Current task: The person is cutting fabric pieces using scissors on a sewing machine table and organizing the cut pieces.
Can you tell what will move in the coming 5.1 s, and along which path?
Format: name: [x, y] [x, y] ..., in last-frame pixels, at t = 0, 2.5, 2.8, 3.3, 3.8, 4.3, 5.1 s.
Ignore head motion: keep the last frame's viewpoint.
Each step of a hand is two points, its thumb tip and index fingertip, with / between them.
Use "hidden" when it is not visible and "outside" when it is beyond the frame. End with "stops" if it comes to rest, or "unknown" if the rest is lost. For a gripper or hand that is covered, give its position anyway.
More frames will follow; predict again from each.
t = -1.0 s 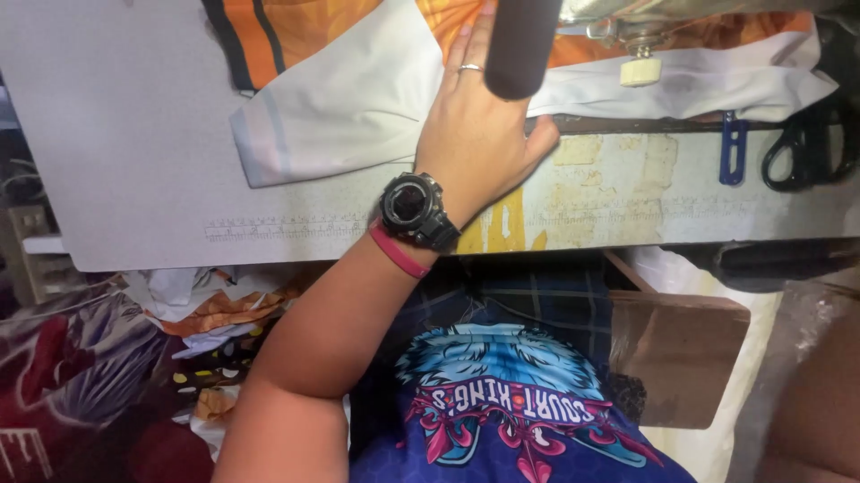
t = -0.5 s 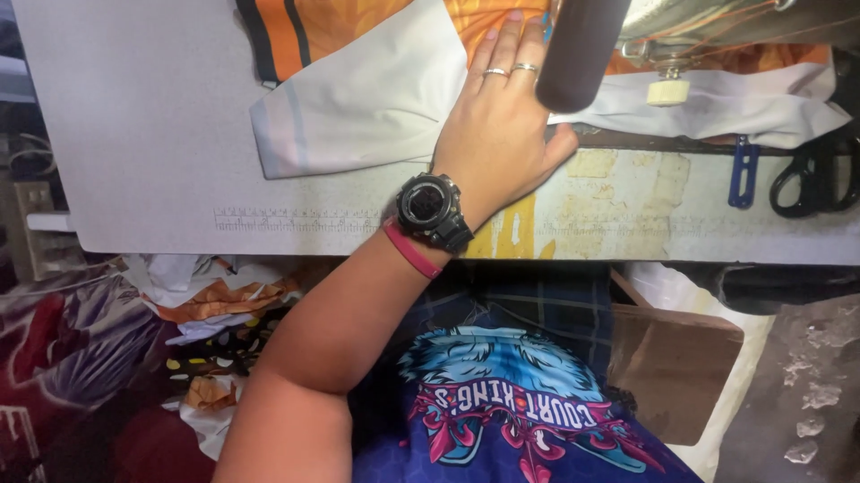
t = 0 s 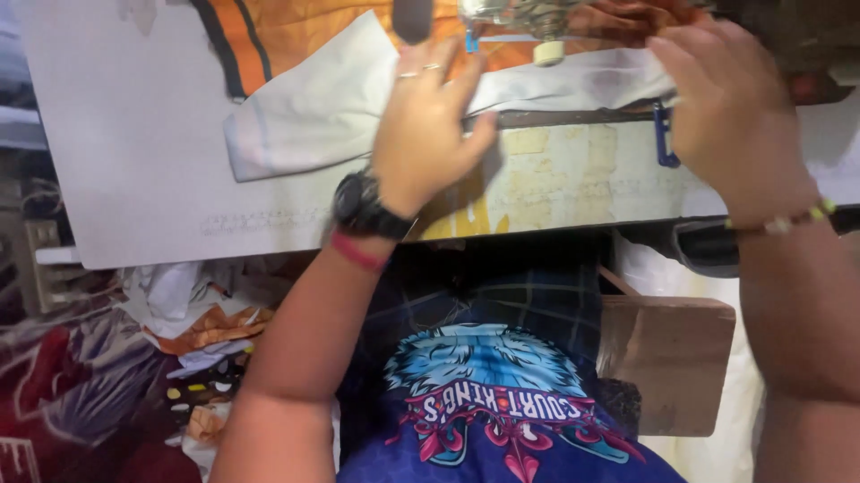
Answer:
orange and white jersey fabric: [457, 74] [548, 140] [549, 137] [541, 144] [548, 149] [516, 143] [504, 133]
left hand: [482, 106]/[474, 56] [416, 64]/[422, 52] [442, 85]/[422, 53] [470, 208]/[461, 123] [470, 127]/[524, 100] [384, 107]/[397, 103] [467, 130]/[476, 83]
right hand: [687, 81]/[641, 44] [509, 254]/[546, 251] [506, 257]/[541, 248] [506, 259]/[540, 248] [504, 260]/[536, 249] [500, 247]/[487, 226] [503, 243]/[483, 223]

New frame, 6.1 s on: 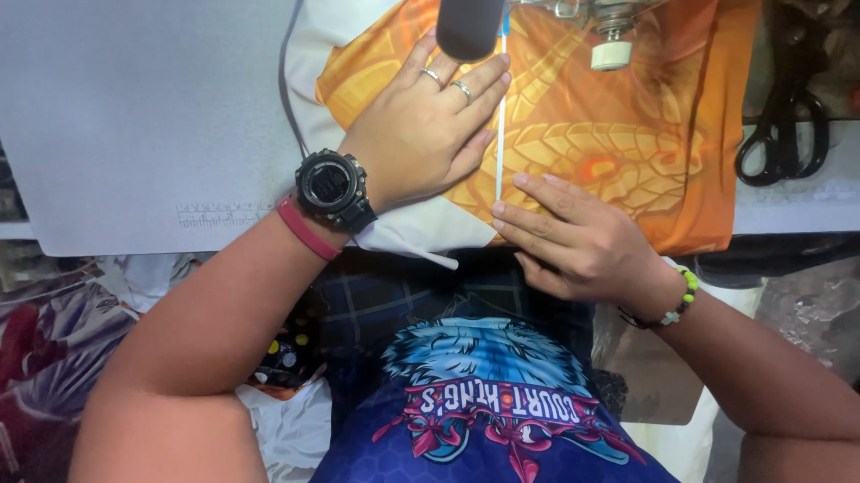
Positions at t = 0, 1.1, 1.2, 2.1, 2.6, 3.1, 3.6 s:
orange and white jersey fabric: [531, 121] [521, 120] [519, 122] [509, 97] [511, 88] [469, 73] [461, 50]
left hand: [491, 128]/[507, 80] [487, 208]/[503, 164] [488, 210]/[505, 165] [487, 131]/[505, 85] [493, 143]/[501, 102] [485, 156]/[501, 112] [498, 160]/[505, 130]
right hand: [517, 249]/[498, 225] [514, 249]/[497, 222] [514, 248]/[496, 221] [511, 182]/[498, 147] [510, 156]/[504, 123] [506, 154]/[505, 97] [511, 146]/[510, 104]

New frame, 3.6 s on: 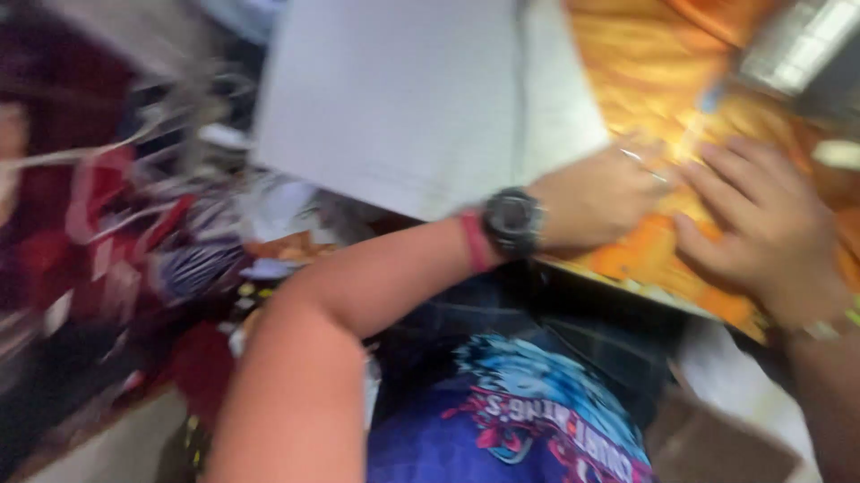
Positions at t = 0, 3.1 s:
orange and white jersey fabric: [658, 114] [720, 170]
left hand: [654, 214]/[667, 191] [704, 112]/[712, 62]
right hand: [673, 206]/[688, 171] outside

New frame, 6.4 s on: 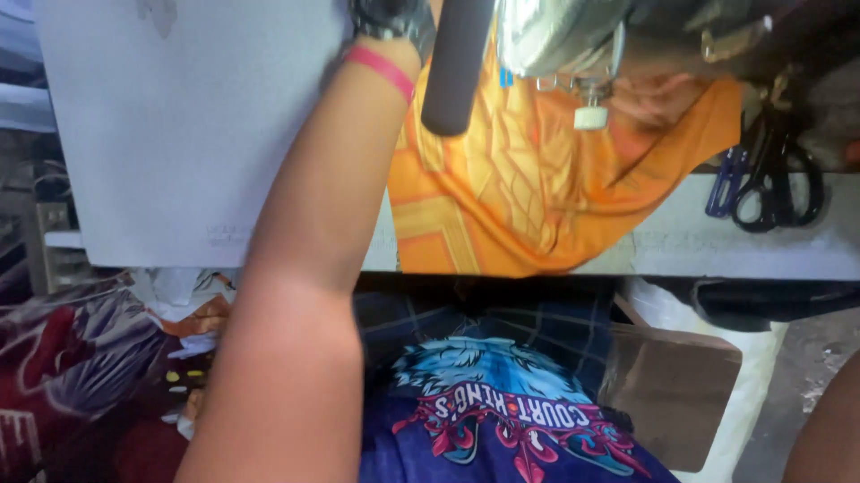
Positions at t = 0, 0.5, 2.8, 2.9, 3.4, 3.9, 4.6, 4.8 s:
orange and white jersey fabric: [524, 161] [309, 87] [291, 163] [294, 165] [296, 173] [283, 200] [278, 191] [283, 179]
blue thread snips: [727, 181] [727, 181] [584, 229] [514, 236] [507, 217] [462, 196] [451, 186] [483, 185]
left hand: [341, 64]/[357, 45] [229, 79]/[150, 75] [432, 202]/[430, 191] [429, 194]/[429, 180] [432, 183]/[442, 178] [420, 182]/[408, 188] [420, 179]/[404, 189] [384, 150]/[375, 128]

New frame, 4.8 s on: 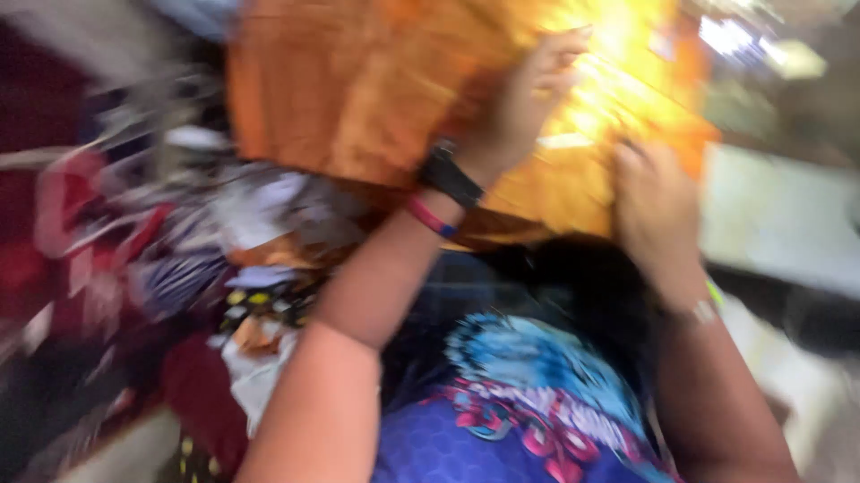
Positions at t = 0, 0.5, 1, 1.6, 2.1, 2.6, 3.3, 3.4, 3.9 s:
orange and white jersey fabric: [464, 94] [479, 116] [471, 124] [474, 121] [471, 121] [455, 109] [416, 130] [380, 125] [385, 128]
blue thread snips: [629, 145] [604, 172] [519, 156] [521, 152] [470, 157] [508, 183] [563, 222] [494, 260] [539, 202]
left hand: [578, 77]/[575, 55] [390, 149]/[423, 130] [417, 150]/[446, 129] [420, 134]/[424, 133] [426, 138]/[426, 134] [490, 295]/[486, 298] [479, 9]/[514, 14] [388, 1]/[412, 13] [467, 152]/[457, 130]
right hand: [628, 157]/[623, 159] [603, 180]/[603, 162] [523, 171]/[519, 167] [517, 159]/[520, 172] [460, 165]/[489, 175] [653, 179]/[655, 181] [533, 220]/[542, 218] [484, 262]/[484, 250] [543, 169]/[520, 198]

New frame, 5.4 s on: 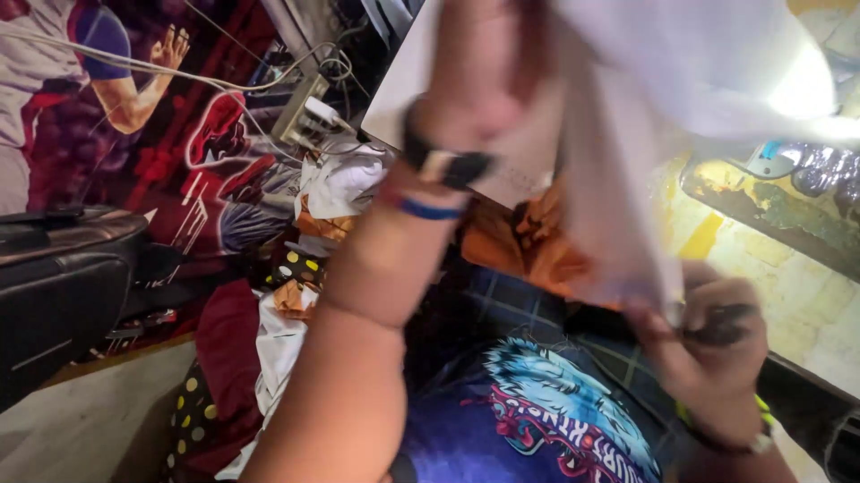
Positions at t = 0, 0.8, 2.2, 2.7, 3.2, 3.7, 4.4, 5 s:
orange and white jersey fabric: [618, 134] [574, 144] [568, 161] [573, 153] [518, 147] [497, 137] [512, 307] [586, 313]
blue thread snips: [719, 325] [678, 164] hidden [850, 286] hidden hidden hidden outside
right hand: [643, 303]/[698, 316] [643, 179]/[672, 148] [622, 220]/[632, 242] [845, 266]/[830, 311] unknown

